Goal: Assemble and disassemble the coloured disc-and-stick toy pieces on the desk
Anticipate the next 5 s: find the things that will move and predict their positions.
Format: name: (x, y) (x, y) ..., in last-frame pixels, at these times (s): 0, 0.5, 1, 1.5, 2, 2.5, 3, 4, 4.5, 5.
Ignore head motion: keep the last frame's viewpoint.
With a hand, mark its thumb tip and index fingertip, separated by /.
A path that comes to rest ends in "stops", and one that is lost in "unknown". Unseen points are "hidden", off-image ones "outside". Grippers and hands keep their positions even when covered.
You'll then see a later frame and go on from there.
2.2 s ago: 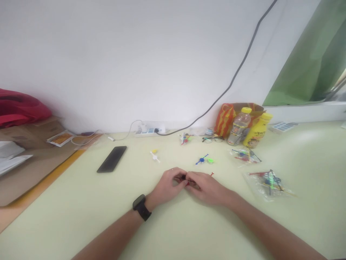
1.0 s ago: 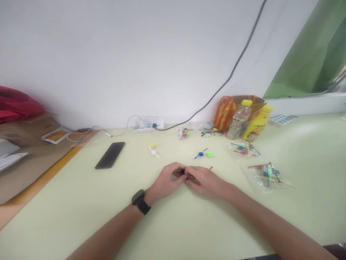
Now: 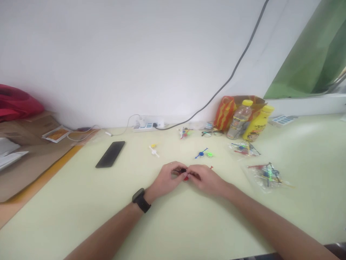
black arrow stick: (186, 172) (187, 172) (187, 172) (185, 172) (182, 171) (183, 169) (185, 169) (199, 160) (204, 159) (204, 159)
black disc: (183, 170) (184, 170) (184, 170) (185, 171) (184, 169) (185, 168) (186, 168) (201, 159) (203, 163) hidden
red arrow stick: (210, 169) (210, 169) (210, 169) (210, 169) (210, 169) (210, 169) (210, 169) (210, 169) (206, 175) (202, 167)
red disc: (186, 178) (186, 178) (186, 178) (186, 178) (186, 178) (186, 178) (186, 178) (186, 178) (183, 170) (182, 165)
left hand: (186, 174)/(190, 171) (187, 174)/(190, 171) (187, 175)/(190, 171) (189, 174)/(191, 171) (189, 173)/(190, 170) (187, 170)/(187, 168) (186, 169)/(185, 166) (191, 179)/(189, 168) (187, 171)/(185, 170) (187, 173)/(185, 166)
right hand: (191, 176)/(187, 180) (192, 176)/(189, 180) (192, 177)/(188, 180) (193, 177)/(190, 179) (192, 174)/(190, 177) (194, 167)/(190, 161) (197, 159)/(195, 167) (201, 159)/(202, 159) (211, 171)/(209, 172) (203, 169)/(205, 170)

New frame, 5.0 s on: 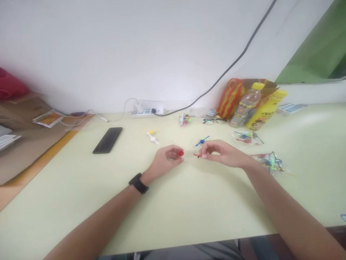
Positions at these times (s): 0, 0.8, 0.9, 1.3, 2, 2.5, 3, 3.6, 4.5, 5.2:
black arrow stick: (207, 147) (207, 147) (207, 147) (207, 147) (207, 147) (207, 147) (207, 147) (207, 147) (207, 147) (196, 167)
black disc: (202, 151) (202, 151) (202, 151) (202, 151) (202, 151) (202, 151) (202, 151) (202, 151) (202, 151) (196, 166)
red arrow stick: (202, 155) (189, 156) (189, 156) (187, 156) (184, 158) (186, 156) (186, 155) (186, 155) (194, 168) (189, 169)
red disc: (181, 153) (183, 155) (183, 154) (182, 155) (183, 157) (184, 156) (183, 153) (184, 155) (193, 167) (189, 169)
white disc-and-stick spinner: (152, 138) (152, 138) (152, 138) (152, 138) (152, 138) (152, 138) (152, 138) (152, 138) (153, 139) (179, 159)
yellow disc-and-stick spinner: (152, 133) (152, 133) (152, 133) (152, 133) (152, 133) (152, 133) (152, 133) (152, 133) (152, 132) (185, 157)
blue disc-and-stick spinner: (202, 142) (202, 142) (202, 142) (202, 142) (202, 142) (202, 142) (202, 142) (202, 142) (202, 142) (176, 175)
green disc-and-stick spinner: (211, 143) (211, 143) (211, 143) (211, 143) (211, 143) (211, 143) (211, 143) (211, 143) hidden (184, 164)
left hand: (186, 161)/(184, 153) (187, 159)/(188, 156) (187, 159)/(187, 155) (186, 159)/(185, 157) (186, 159)/(182, 160) (183, 155)/(183, 152) (183, 155)/(182, 152) (184, 157)/(182, 154) (154, 137)/(151, 129) (184, 166)/(189, 145)
right hand: (203, 157)/(205, 158) (188, 158)/(188, 158) (189, 158)/(188, 158) (190, 159)/(189, 159) (189, 157)/(188, 156) (193, 152)/(190, 147) (191, 154)/(194, 134) (188, 155)/(190, 161) (206, 138)/(206, 132) (182, 176)/(183, 146)

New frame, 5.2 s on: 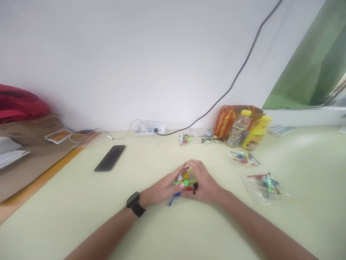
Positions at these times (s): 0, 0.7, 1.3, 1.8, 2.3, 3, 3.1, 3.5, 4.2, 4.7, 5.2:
clear plastic bag: hidden (203, 135) (203, 140) (181, 154) (181, 147) (171, 120) (171, 119) (178, 128) (183, 132) (179, 132) (181, 135)
left hand: (185, 185)/(190, 165) (178, 168)/(183, 162) (180, 145)/(180, 133) (179, 143)/(175, 146) (172, 134)/(167, 139) (158, 116)/(155, 120) (158, 117)/(155, 120) (165, 124)/(165, 120) (164, 121)/(175, 125) (162, 120)/(164, 124) (168, 129)/(168, 132)
right hand: (182, 196)/(184, 165) (198, 147)/(196, 144) (207, 134)/(203, 133) (189, 144)/(190, 145) (193, 133)/(195, 136) (186, 127)/(184, 128) (189, 124)/(187, 127) (195, 119)/(181, 129) (201, 123)/(172, 125) (208, 123)/(173, 129) (202, 127)/(175, 134)

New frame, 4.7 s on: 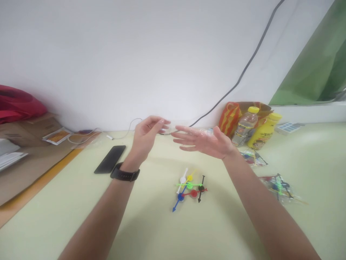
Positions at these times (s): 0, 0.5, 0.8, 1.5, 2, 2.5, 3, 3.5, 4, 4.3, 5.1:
white disc-and-stick spinner: (183, 181) (183, 181) (183, 181) (183, 181) (183, 181) (181, 178) (197, 131) (183, 144) hidden hidden hidden
yellow disc-and-stick spinner: (190, 178) (190, 178) (190, 178) (190, 178) (190, 178) (190, 178) (190, 178) (190, 178) (187, 179) (191, 156) (188, 141)
clear plastic bag: (184, 133) (186, 136) (186, 137) (185, 139) (175, 141) (167, 147) (171, 155) (174, 150) (171, 149) (171, 150) (172, 152)
left hand: (165, 120)/(167, 124) (171, 129)/(171, 132) (171, 133)/(170, 136) (194, 161)/(192, 130) (178, 152)/(172, 127) (177, 156)/(172, 134) (180, 161)/(184, 141) (179, 153)/(182, 140) (178, 150)/(180, 140) (178, 149)/(181, 139) (180, 154)/(188, 141)
right hand: (218, 124)/(177, 129) (210, 127)/(179, 135) (207, 126)/(183, 136) (195, 123)/(179, 142) (190, 131)/(188, 138) (185, 181)/(184, 180) (197, 130)/(200, 131) (195, 138)/(194, 139) (188, 182)/(187, 181) (190, 154)/(191, 157) (195, 128)/(194, 129)

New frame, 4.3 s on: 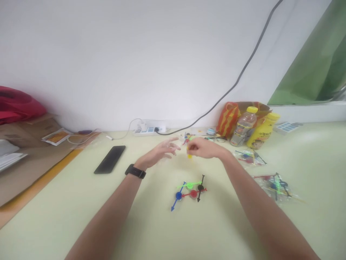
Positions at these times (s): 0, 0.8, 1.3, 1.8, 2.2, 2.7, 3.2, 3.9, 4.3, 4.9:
yellow disc-and-stick spinner: (190, 155) (186, 141) (185, 147) (171, 154) (170, 155) (167, 159) (174, 163) (175, 161) (174, 162) (191, 163)
blue disc-and-stick spinner: (178, 196) (178, 196) (178, 196) (178, 196) (176, 189) (193, 135) (192, 149) (183, 149) (179, 150) (190, 153)
green disc-and-stick spinner: (190, 186) (190, 186) (190, 186) (190, 186) (190, 185) (202, 135) (197, 143) (188, 134) (175, 158) (188, 158)
clear plastic bag: (170, 150) (172, 152) (173, 151) (170, 151) (170, 151) (169, 154) (176, 157) (177, 153) (177, 153) (190, 152)
left hand: (177, 149)/(180, 139) (179, 154)/(187, 141) (181, 154)/(189, 140) (177, 147)/(182, 138) (176, 147)/(181, 139) (181, 155)/(183, 141) (188, 162)/(193, 145) (186, 157)/(192, 142) (187, 154)/(192, 140) (190, 168)/(194, 162)
right hand: (190, 154)/(190, 157) (194, 128)/(193, 129) (189, 133)/(190, 134) (186, 179)/(181, 181) (186, 188)/(185, 187) (199, 132)/(206, 136) (192, 140)/(198, 144) (194, 127)/(194, 131) (186, 147)/(184, 147) (197, 134)/(195, 130)

